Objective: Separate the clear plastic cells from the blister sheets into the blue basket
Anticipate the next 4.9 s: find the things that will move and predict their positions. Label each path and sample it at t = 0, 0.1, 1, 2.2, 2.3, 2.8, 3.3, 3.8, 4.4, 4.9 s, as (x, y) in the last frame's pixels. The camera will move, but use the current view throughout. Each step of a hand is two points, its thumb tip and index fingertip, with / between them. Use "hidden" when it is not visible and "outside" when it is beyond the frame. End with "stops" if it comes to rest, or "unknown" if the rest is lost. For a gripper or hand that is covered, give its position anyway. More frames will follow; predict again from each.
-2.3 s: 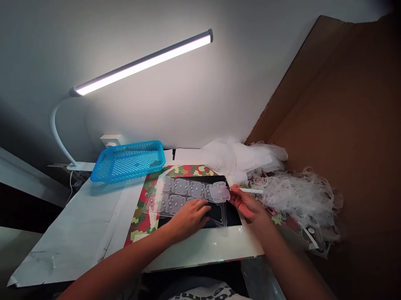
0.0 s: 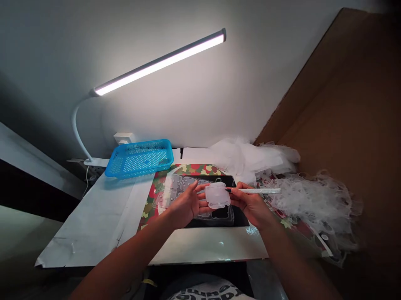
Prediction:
white pen-like tool: (256, 191) (255, 191) (253, 190) (227, 197) (220, 206) (269, 173) (283, 166) (264, 193) (256, 195) (231, 218)
clear plastic cell: (217, 195) (216, 196) (166, 157) (148, 158) stops
clear plastic cell: (204, 186) (204, 186) (204, 186) (209, 185) (208, 184) (238, 174) (249, 164) (224, 196) (220, 199) (210, 201)
left hand: (199, 180)/(211, 186) (197, 182)/(210, 186) (160, 155)/(161, 151) (203, 211)/(209, 196) (203, 211)/(209, 196) (206, 210)/(209, 197) (220, 203)/(223, 190) (217, 195)/(222, 194) (214, 198)/(218, 195) (200, 233)/(208, 217)
right hand: (234, 188)/(240, 195) (233, 189)/(240, 196) (233, 188)/(238, 193) (210, 195)/(212, 199) (209, 195)/(208, 197) (244, 168)/(250, 173) (257, 157)/(265, 163) (241, 190)/(244, 193) (234, 193)/(238, 197) (212, 215)/(212, 219)

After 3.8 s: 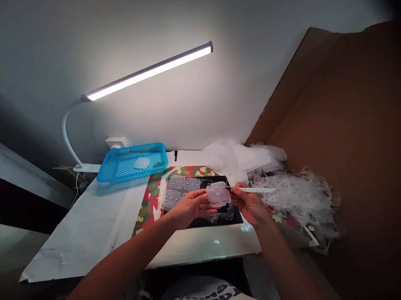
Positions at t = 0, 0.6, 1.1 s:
white pen-like tool: (254, 190) (247, 192) (225, 217)
clear plastic cell: (218, 195) (214, 198) (205, 202)
left hand: (211, 194)/(215, 193) (208, 198)/(212, 194) (196, 234)/(204, 217)
right hand: (233, 188)/(236, 191) (227, 192)/(231, 196) (207, 215)/(207, 219)

